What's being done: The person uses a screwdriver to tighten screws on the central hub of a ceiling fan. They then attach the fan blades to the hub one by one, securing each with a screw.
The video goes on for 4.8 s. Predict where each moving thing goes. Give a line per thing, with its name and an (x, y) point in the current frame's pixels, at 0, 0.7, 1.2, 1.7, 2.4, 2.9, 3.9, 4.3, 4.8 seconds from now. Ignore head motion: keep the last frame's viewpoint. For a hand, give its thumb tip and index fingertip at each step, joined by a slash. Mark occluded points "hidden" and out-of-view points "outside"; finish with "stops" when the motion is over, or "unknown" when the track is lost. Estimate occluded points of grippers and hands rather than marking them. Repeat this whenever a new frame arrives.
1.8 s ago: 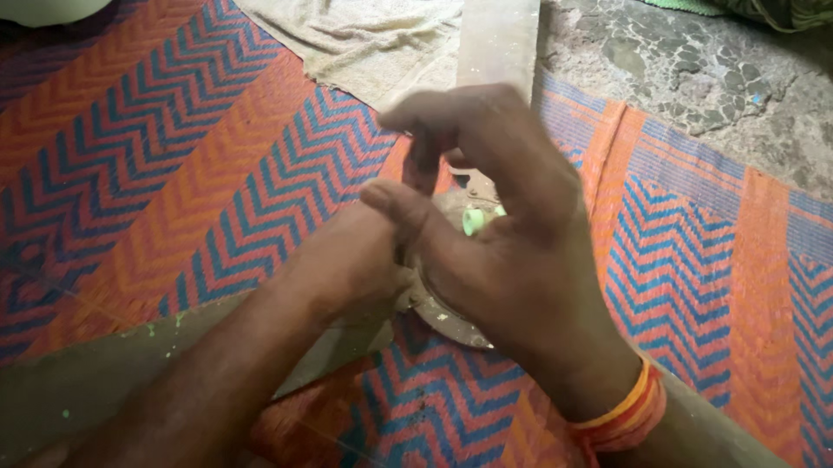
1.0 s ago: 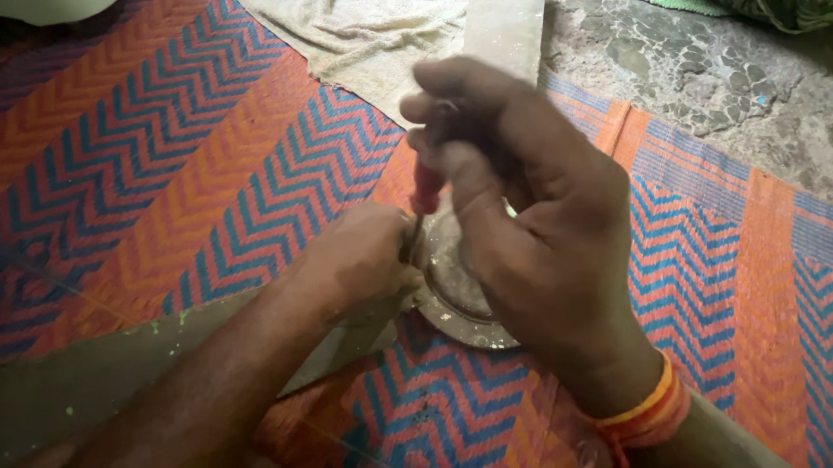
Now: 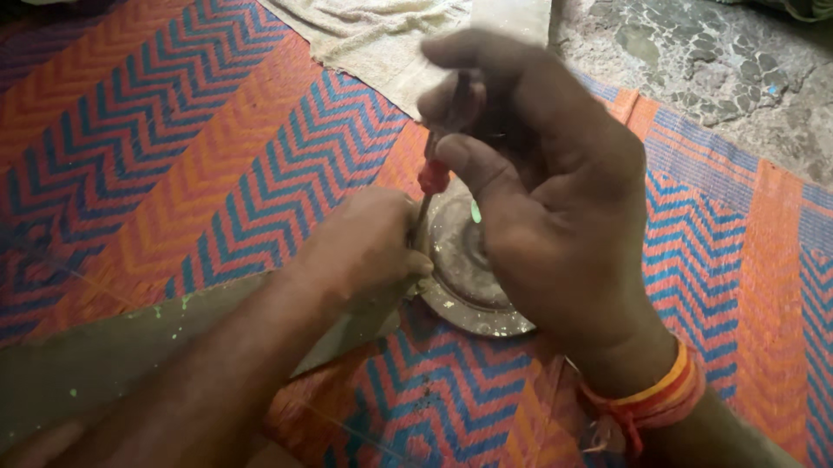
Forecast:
red-handled screwdriver: (435, 172) (436, 171) (451, 168) (457, 151) (445, 146) (461, 149) (451, 150) (447, 150) (472, 135)
left hand: (424, 269)/(414, 248) (411, 259)/(408, 248) (415, 257)/(402, 249) (424, 260)/(427, 234) (423, 256)/(411, 253) (423, 262)/(406, 254) (420, 264)/(411, 252) (416, 266)/(407, 252) (433, 272)/(419, 260)
right hand: (441, 156)/(442, 63) (422, 154)/(419, 73) (443, 150)/(441, 62) (422, 155)/(441, 55) (422, 177)/(439, 54) (449, 150)/(460, 24) (444, 154)/(452, 37) (440, 159)/(442, 36) (456, 147)/(486, 17)

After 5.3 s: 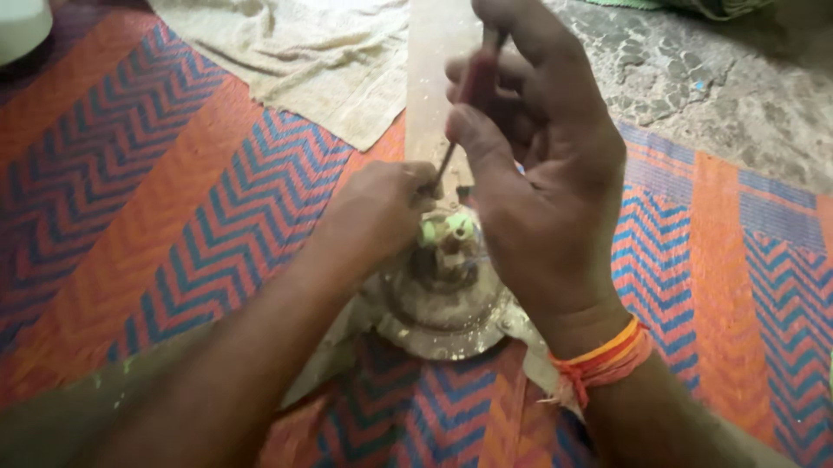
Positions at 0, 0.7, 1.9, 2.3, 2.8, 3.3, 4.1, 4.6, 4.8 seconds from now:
red-handled screwdriver: (466, 107) (488, 96) (451, 81) (461, 86) (458, 82) (466, 85) (465, 99) (459, 92) (450, 92)
left hand: (429, 202)/(433, 192) (446, 201)/(440, 190) (441, 194)/(428, 187) (437, 188)/(426, 181) (439, 181)/(428, 174) (440, 188)/(426, 184) stops
right hand: (451, 118)/(497, 25) (475, 91)/outside (432, 82)/(448, 1) (460, 88)/(467, 21) (439, 82)/(449, 5) (446, 75)/outside (445, 66)/(448, 23) (442, 76)/outside (432, 84)/(437, 3)

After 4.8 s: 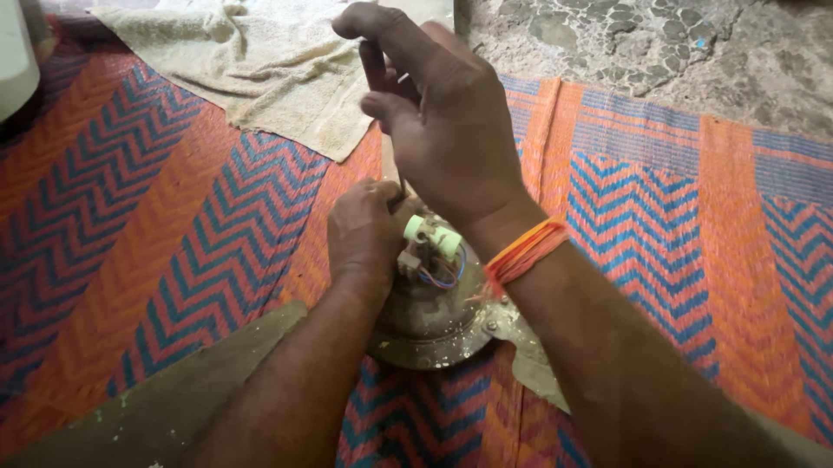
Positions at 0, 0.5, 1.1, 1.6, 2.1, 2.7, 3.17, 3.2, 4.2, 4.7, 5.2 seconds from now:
red-handled screwdriver: (385, 110) (399, 104) (397, 105) (398, 105) (399, 109) (402, 106) (397, 114) (398, 113) (392, 112) (405, 103) (406, 102)
right hand: (369, 103)/(347, 23) (384, 75)/outside (389, 88)/(380, 30) (380, 66)/outside (378, 81)/(380, 43) (390, 54)/(378, 31) (380, 83)/(386, 47) (384, 89)/(391, 54) (357, 87)/(377, 34) (394, 61)/(386, 29) (392, 80)/(396, 5)

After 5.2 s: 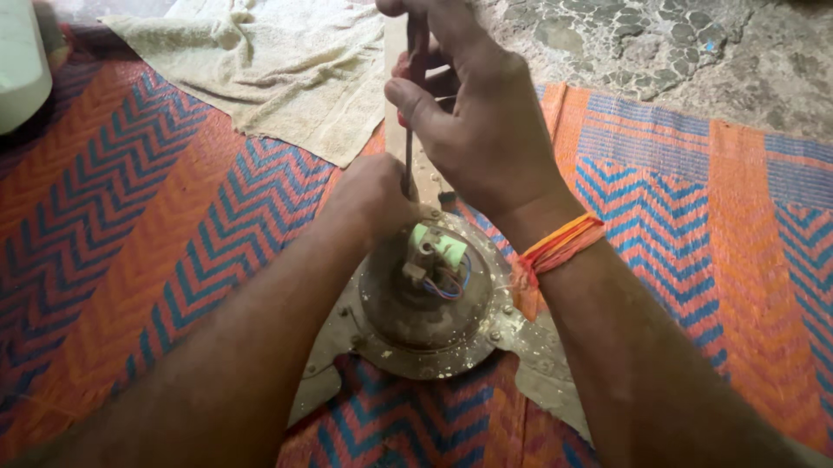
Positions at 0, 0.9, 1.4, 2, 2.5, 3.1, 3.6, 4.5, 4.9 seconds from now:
red-handled screwdriver: (409, 109) (438, 95) (443, 101) (449, 112) (440, 113) (452, 122) (444, 127) (449, 125) (456, 120)
left hand: (422, 213)/(406, 202) (435, 194)/(429, 188) (434, 191)/(425, 184) (435, 193)/(429, 181) (436, 191)/(430, 179) (431, 200)/(426, 186) (434, 181)/(433, 178) (432, 198)/(429, 185) (438, 206)/(428, 185)
right hand: (394, 87)/(396, 12) (424, 74)/(418, 8) (408, 81)/(425, 19) (423, 69)/(432, 46) (417, 90)/(421, 34) (433, 114)/(434, 29) (433, 87)/(430, 76) (445, 70)/(430, 46) (447, 77)/(442, 48)

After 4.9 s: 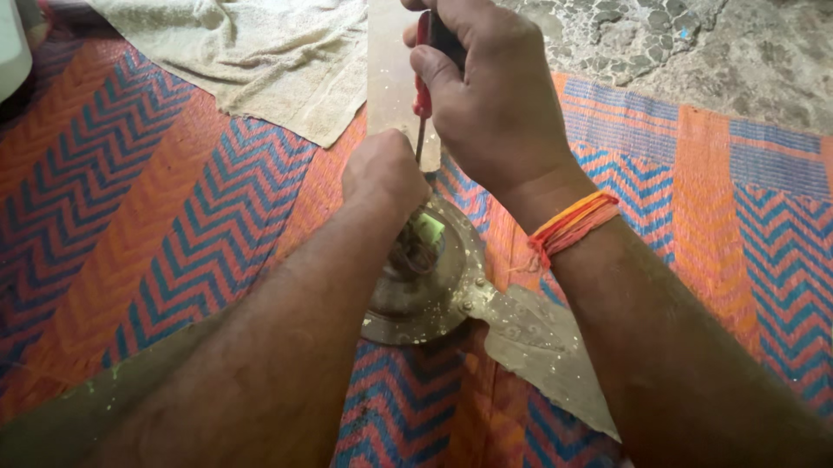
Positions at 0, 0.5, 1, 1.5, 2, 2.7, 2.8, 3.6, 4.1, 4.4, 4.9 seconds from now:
right hand: (412, 56)/(408, 27) (410, 43)/outside (392, 58)/(392, 15) (405, 49)/outside (419, 39)/outside (409, 35)/outside (408, 40)/outside (377, 46)/outside (399, 52)/(390, 15) (391, 50)/outside (412, 44)/outside

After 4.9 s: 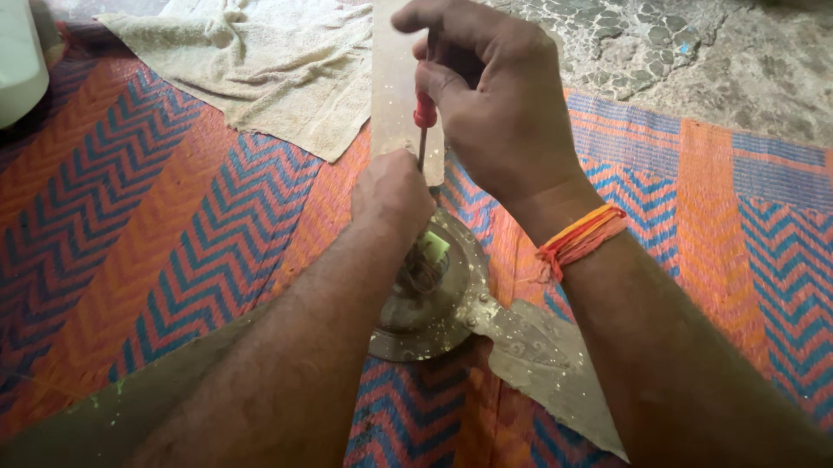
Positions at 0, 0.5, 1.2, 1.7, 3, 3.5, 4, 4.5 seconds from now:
red-handled screwdriver: (426, 112) (426, 114) (413, 115) (418, 115) (435, 100) (590, 90) (586, 215) (570, 230)
left hand: (420, 194)/(417, 180) (418, 197)/(415, 183) (419, 188)/(417, 180) (416, 192)/(414, 179) (420, 196)/(416, 186) (416, 190)/(413, 179) (420, 198)/(400, 184) (396, 207)/(396, 201)
right hand: (418, 69)/(397, 25) (424, 69)/(407, 21) (413, 85)/(387, 19) (396, 73)/(398, 17) (437, 86)/(422, 20) (617, 60)/(651, 34) (607, 194)/(615, 200) (412, 212)/(419, 200)

